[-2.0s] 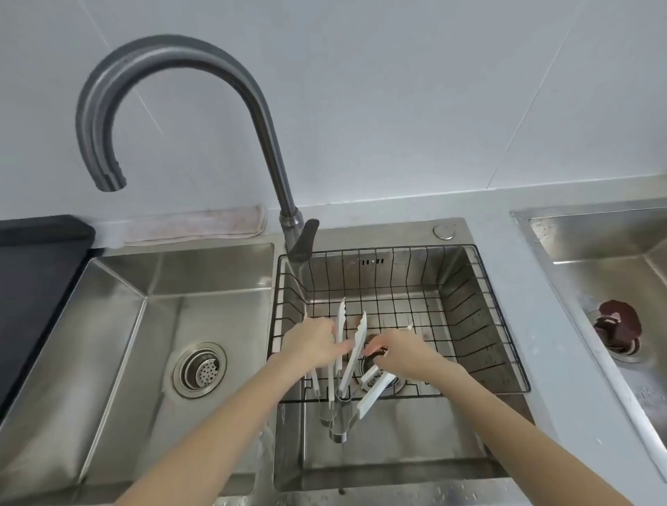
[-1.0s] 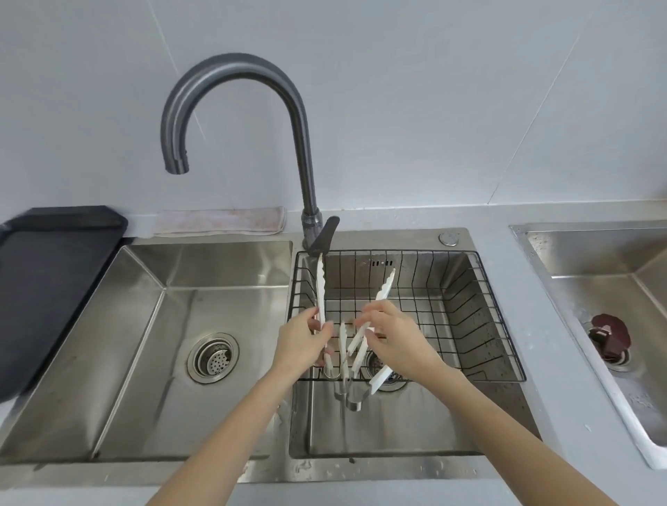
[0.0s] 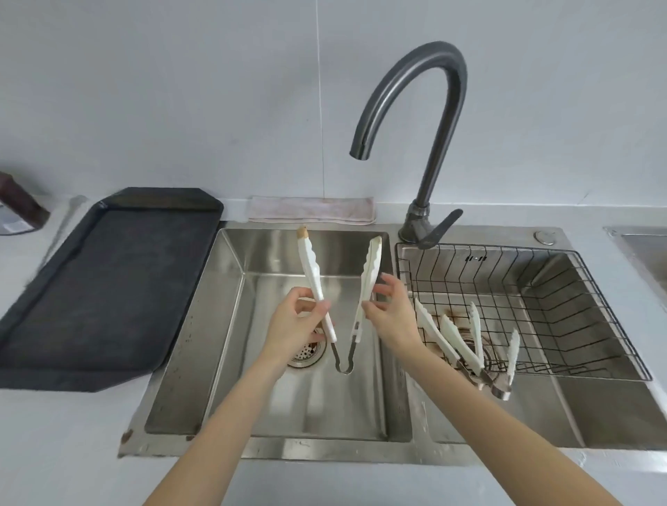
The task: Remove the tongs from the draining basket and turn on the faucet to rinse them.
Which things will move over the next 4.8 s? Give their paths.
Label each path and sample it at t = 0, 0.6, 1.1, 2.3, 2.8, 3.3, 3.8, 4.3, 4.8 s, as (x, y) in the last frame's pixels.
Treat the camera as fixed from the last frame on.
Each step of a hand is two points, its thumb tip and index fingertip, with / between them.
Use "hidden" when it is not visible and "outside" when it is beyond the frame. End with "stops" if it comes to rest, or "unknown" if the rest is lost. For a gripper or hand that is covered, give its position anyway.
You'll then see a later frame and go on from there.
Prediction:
white tongs with metal hinge: (341, 297) (320, 271) (320, 265) (318, 285) (305, 284) (320, 290) (348, 272) (373, 262) (375, 276)
left hand: (329, 300)/(321, 297) (306, 276)/(303, 268) (306, 271)/(300, 261) (303, 287)/(300, 274) (288, 282)/(286, 272) (301, 293)/(309, 294) (337, 283)/(347, 276) (364, 276)/(370, 268) (357, 254)/(357, 256)
right hand: (364, 301)/(379, 273) (424, 237)/(428, 230) (455, 211)/(447, 209) (363, 258)/(345, 260) (345, 249)/(329, 253) (350, 221)/(338, 231) (352, 244)/(345, 249) (376, 241)/(370, 246) (395, 269)/(379, 274)

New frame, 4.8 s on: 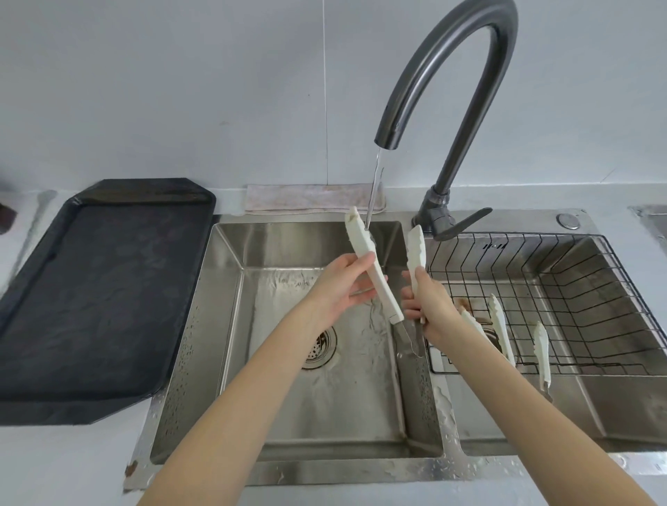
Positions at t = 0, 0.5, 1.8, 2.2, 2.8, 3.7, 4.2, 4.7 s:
white tongs with metal hinge: (397, 278) (389, 287) (386, 257) (375, 246) (353, 255) (346, 346) (342, 353) (341, 350)
left hand: (377, 255)/(376, 257) (384, 219)/(387, 227) (344, 219)/(360, 223) (332, 234)/(346, 232) (339, 269)/(331, 255) (330, 356)/(322, 331) (333, 363)/(334, 350) (332, 350)/(321, 327)
right hand: (417, 268)/(399, 273) (390, 283)/(366, 299) (403, 239)/(399, 251) (377, 215)/(377, 223) (375, 238)/(366, 252) (357, 345)/(358, 341) (356, 351)/(354, 349) (363, 342)/(367, 326)

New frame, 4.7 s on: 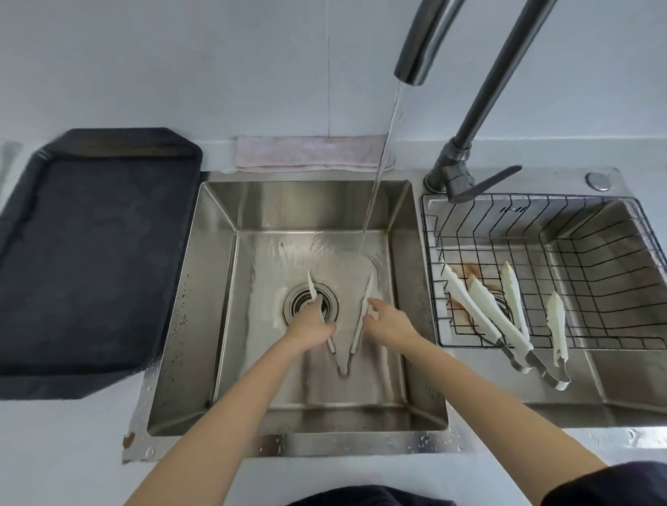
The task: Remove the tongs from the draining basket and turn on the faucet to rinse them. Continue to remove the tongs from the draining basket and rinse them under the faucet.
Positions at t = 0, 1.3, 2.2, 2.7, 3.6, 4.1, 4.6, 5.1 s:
white tongs with metal hinge: (532, 328) (531, 328) (517, 303) (399, 298) (337, 268) (327, 253) (343, 262) (378, 256)
left hand: (334, 320)/(322, 295) (519, 305)/(477, 314) (482, 275)/(465, 261) (379, 278)/(376, 267) (302, 258)/(310, 259) (307, 234)/(292, 220) (322, 244)/(316, 239) (352, 243)/(367, 249)
right hand: (367, 312)/(370, 294) (550, 311)/(549, 297) (549, 259)/(552, 231) (440, 252)/(432, 227) (368, 208)/(352, 210) (366, 214)/(351, 215) (370, 190)/(357, 208) (378, 202)/(400, 168)

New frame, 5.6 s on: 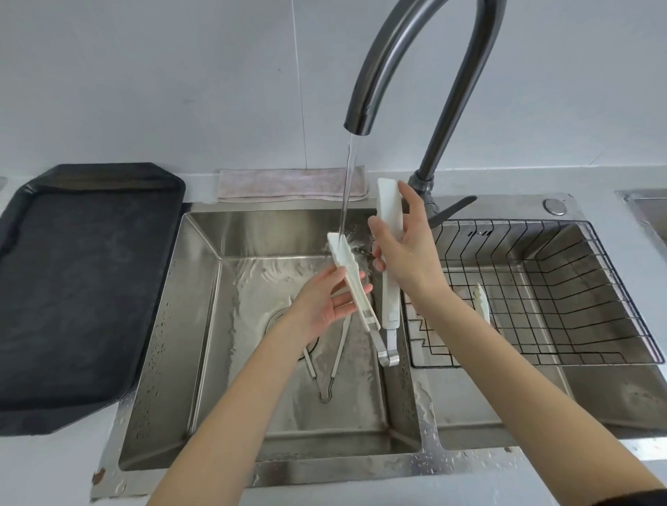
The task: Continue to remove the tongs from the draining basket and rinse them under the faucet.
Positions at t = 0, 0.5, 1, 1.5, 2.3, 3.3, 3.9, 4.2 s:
white tongs with metal hinge: (375, 276) (371, 293) (368, 289) (371, 286) (334, 334) (318, 352) stops
left hand: (347, 267)/(357, 263) (346, 243)/(349, 244) (351, 206)/(363, 223) (347, 207)/(350, 209) (309, 313)/(305, 292) (296, 346)/(293, 328) (295, 330)/(293, 310) (321, 311)/(309, 286)
right hand: (374, 215)/(398, 181) (393, 258)/(371, 278) (377, 267)/(359, 286) (389, 256)/(372, 278) (365, 283)/(358, 294) (353, 326)/(351, 327) (345, 308)/(351, 301) (350, 291)/(358, 271)

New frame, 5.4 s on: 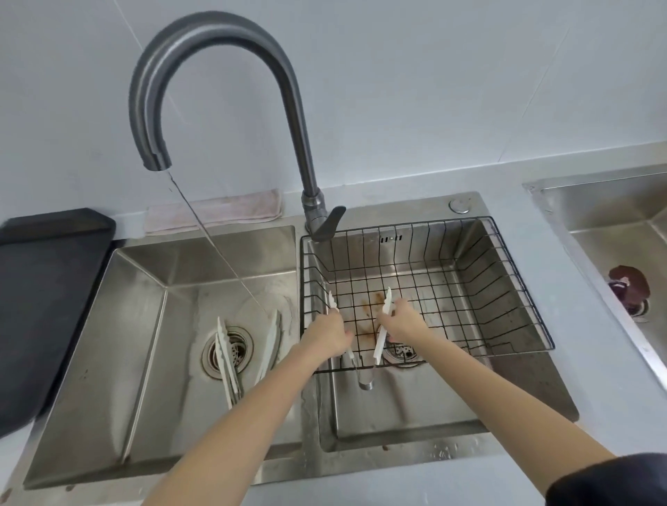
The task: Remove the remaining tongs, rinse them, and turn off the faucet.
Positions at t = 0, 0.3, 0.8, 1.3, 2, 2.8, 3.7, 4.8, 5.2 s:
white tongs with metal hinge: (363, 334) (362, 330) (335, 312) (231, 328) (181, 311) (176, 316) (184, 304) (238, 290) (244, 295)
left hand: (348, 327)/(334, 320) (348, 327)/(333, 312) (320, 305)/(316, 296) (214, 332)/(217, 315) (169, 310)/(176, 295) (166, 305)/(173, 304) (169, 289)/(171, 282) (227, 259)/(244, 262) (213, 237)/(212, 240)
right hand: (380, 313)/(392, 306) (379, 312)/(390, 298) (359, 289)/(356, 282) (271, 290)/(269, 270) (211, 257)/(204, 258) (211, 240)/(198, 241) (225, 229)/(217, 233) (233, 231)/(249, 204) (283, 254)/(264, 266)

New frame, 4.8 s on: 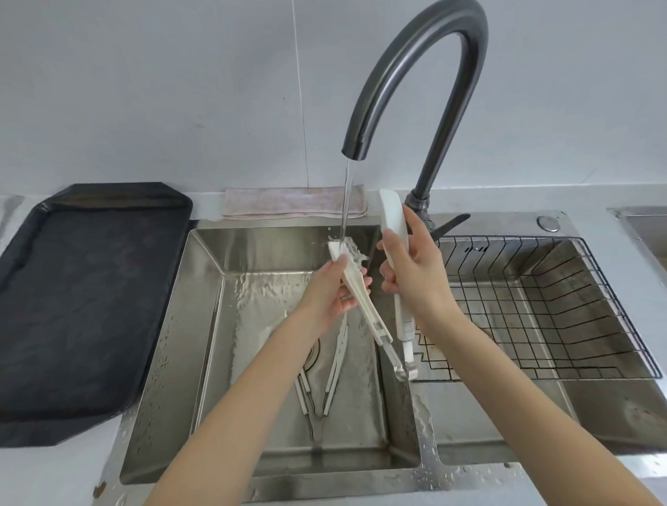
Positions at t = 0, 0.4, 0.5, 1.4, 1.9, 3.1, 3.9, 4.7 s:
white tongs with metal hinge: (316, 381) (316, 381) (316, 381) (316, 381) (316, 381) (316, 381) (313, 355) (316, 324)
white tongs with metal hinge: (319, 366) (319, 366) (319, 366) (319, 366) (319, 366) (319, 366) (314, 343) (317, 312)
white tongs with metal hinge: (381, 292) (381, 298) (378, 298) (363, 305) (322, 350) (316, 357) (316, 328) (316, 295)
left hand: (348, 256)/(361, 261) (351, 234)/(351, 236) (361, 230)/(359, 227) (324, 246)/(329, 232) (305, 338)/(289, 300) (296, 368)/(280, 351) (307, 342)/(303, 335) (311, 315)/(307, 307)
right hand: (388, 231)/(396, 203) (404, 257)/(382, 267) (393, 270)/(371, 282) (392, 269)/(370, 280) (351, 314)/(337, 321) (342, 350)/(352, 349) (325, 334)/(338, 319) (328, 296)/(332, 294)

